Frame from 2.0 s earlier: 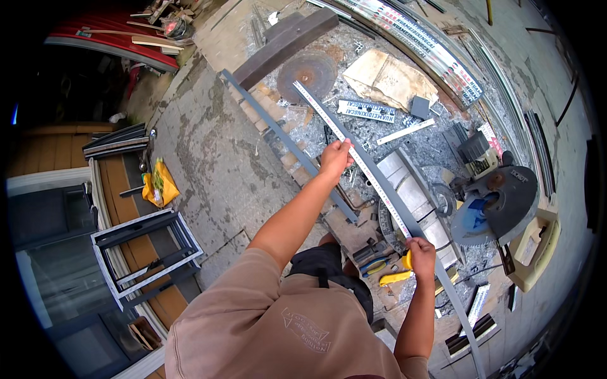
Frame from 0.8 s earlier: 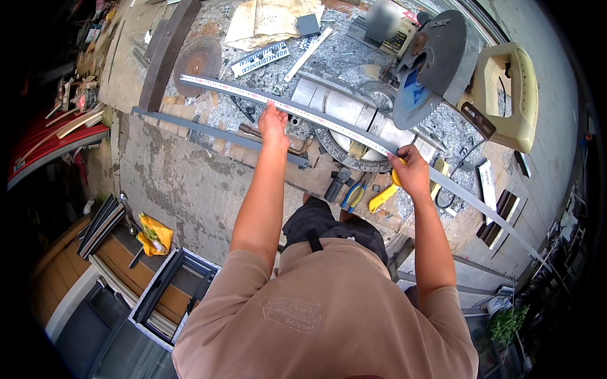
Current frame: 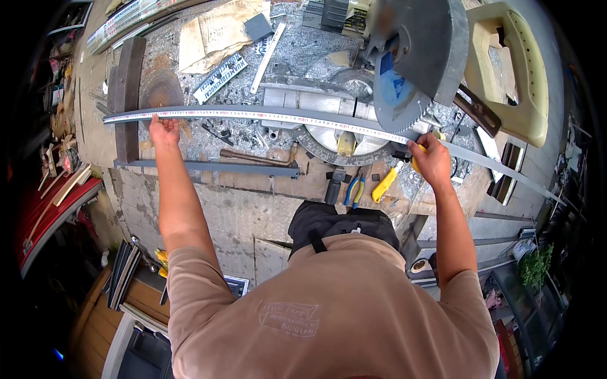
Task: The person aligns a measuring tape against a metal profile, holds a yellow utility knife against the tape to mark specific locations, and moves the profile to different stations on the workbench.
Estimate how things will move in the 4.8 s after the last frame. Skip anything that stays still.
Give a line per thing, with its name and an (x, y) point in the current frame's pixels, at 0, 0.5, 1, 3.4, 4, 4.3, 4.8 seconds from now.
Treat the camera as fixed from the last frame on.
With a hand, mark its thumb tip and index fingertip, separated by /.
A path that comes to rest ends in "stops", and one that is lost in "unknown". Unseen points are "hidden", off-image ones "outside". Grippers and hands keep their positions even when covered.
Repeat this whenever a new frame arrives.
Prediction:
long gray metal profile: (370, 125) (362, 118) (359, 114) (348, 123) (348, 122) (349, 122) (352, 126)
left hand: (152, 115)/(160, 111) (154, 111)/(164, 104) (216, 102)/(230, 99) (164, 111)/(177, 109) (170, 111)/(182, 109) (211, 109)/(226, 107) (189, 110)/(204, 101)
right hand: (411, 143)/(421, 147) (411, 135)/(420, 139) (411, 134)/(419, 138) (414, 142)/(424, 146) (405, 135)/(415, 139) (403, 136)/(414, 138) (399, 139)/(411, 142)

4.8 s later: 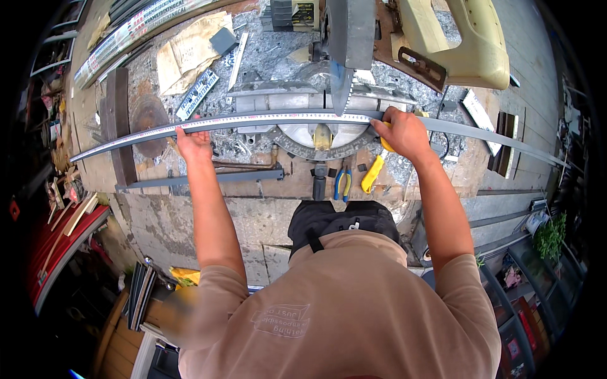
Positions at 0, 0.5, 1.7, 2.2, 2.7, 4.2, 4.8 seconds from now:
long gray metal profile: (327, 119) (315, 121) (298, 114) (296, 111) (308, 109) (325, 122) (326, 120)
yellow tape measure: (387, 142) (386, 141) (388, 136) (390, 131) (384, 129) (381, 140) (384, 139)
left hand: (175, 130)/(188, 120) (143, 139)/(155, 131) (198, 112)/(212, 108) (205, 111)/(218, 109) (205, 111)/(218, 109) (163, 131)/(179, 124) (163, 128)/(178, 125)
right hand: (375, 124)/(390, 125) (376, 124)/(392, 125) (375, 114)/(388, 116) (378, 113)/(391, 114) (371, 113)/(385, 114) (369, 124)/(385, 124) (373, 121)/(386, 120)

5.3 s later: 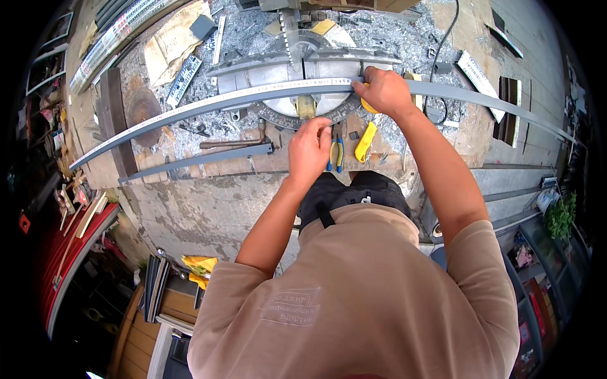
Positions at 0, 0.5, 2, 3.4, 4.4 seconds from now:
yellow utility knife: (365, 141) (369, 128) (319, 130) stops
left hand: (322, 130)/(322, 122) (367, 145)/(361, 126) (314, 98)/(327, 101) stops

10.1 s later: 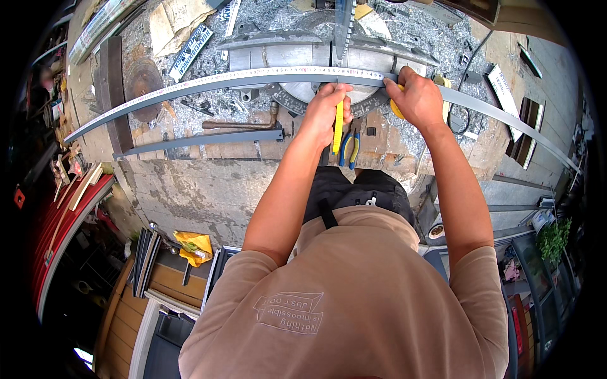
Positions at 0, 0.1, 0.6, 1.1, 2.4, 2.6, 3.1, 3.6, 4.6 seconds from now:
yellow utility knife: (339, 125) (338, 125) (284, 138) (270, 135) (271, 130) (274, 138) (282, 142) (274, 140) (280, 143)
left hand: (342, 84)/(351, 91) (342, 84)/(351, 91) (334, 101)/(317, 73) (325, 108)/(320, 73) (330, 109)/(337, 76) (327, 112)/(332, 79) (338, 113)/(337, 81) (328, 110)/(322, 75) (334, 110)/(335, 85)

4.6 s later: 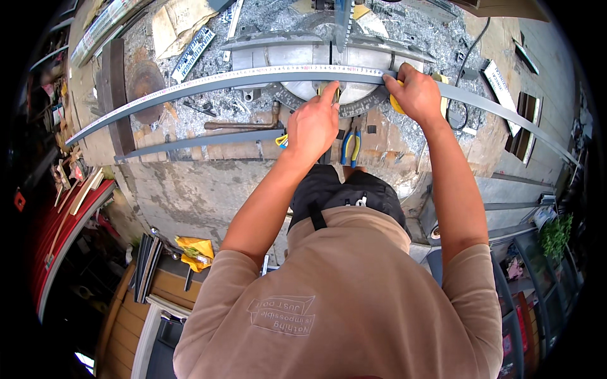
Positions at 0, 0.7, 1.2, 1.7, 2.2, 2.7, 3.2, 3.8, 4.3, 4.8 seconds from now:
long gray metal profile: (328, 76) (329, 77) (329, 78) (331, 77) (327, 76) (324, 72) (319, 67) (310, 56) (214, 51) (214, 51)
yellow tape measure: (396, 103) (395, 103) (395, 104) (397, 105) (398, 103) (394, 101) (392, 97) (395, 89) (413, 79) (285, 123)
left hand: (335, 108)/(335, 84) (334, 103)/(333, 83) (326, 106)/(317, 73) unknown
right hand: (387, 80)/(403, 85) (387, 81)/(402, 85) (387, 81)/(402, 85) (388, 80)/(403, 85) (387, 80)/(403, 84) (385, 78)/(401, 81) (384, 76)/(398, 75) (382, 69)/(396, 68) (397, 63)/(409, 63) (263, 113)/(275, 119)

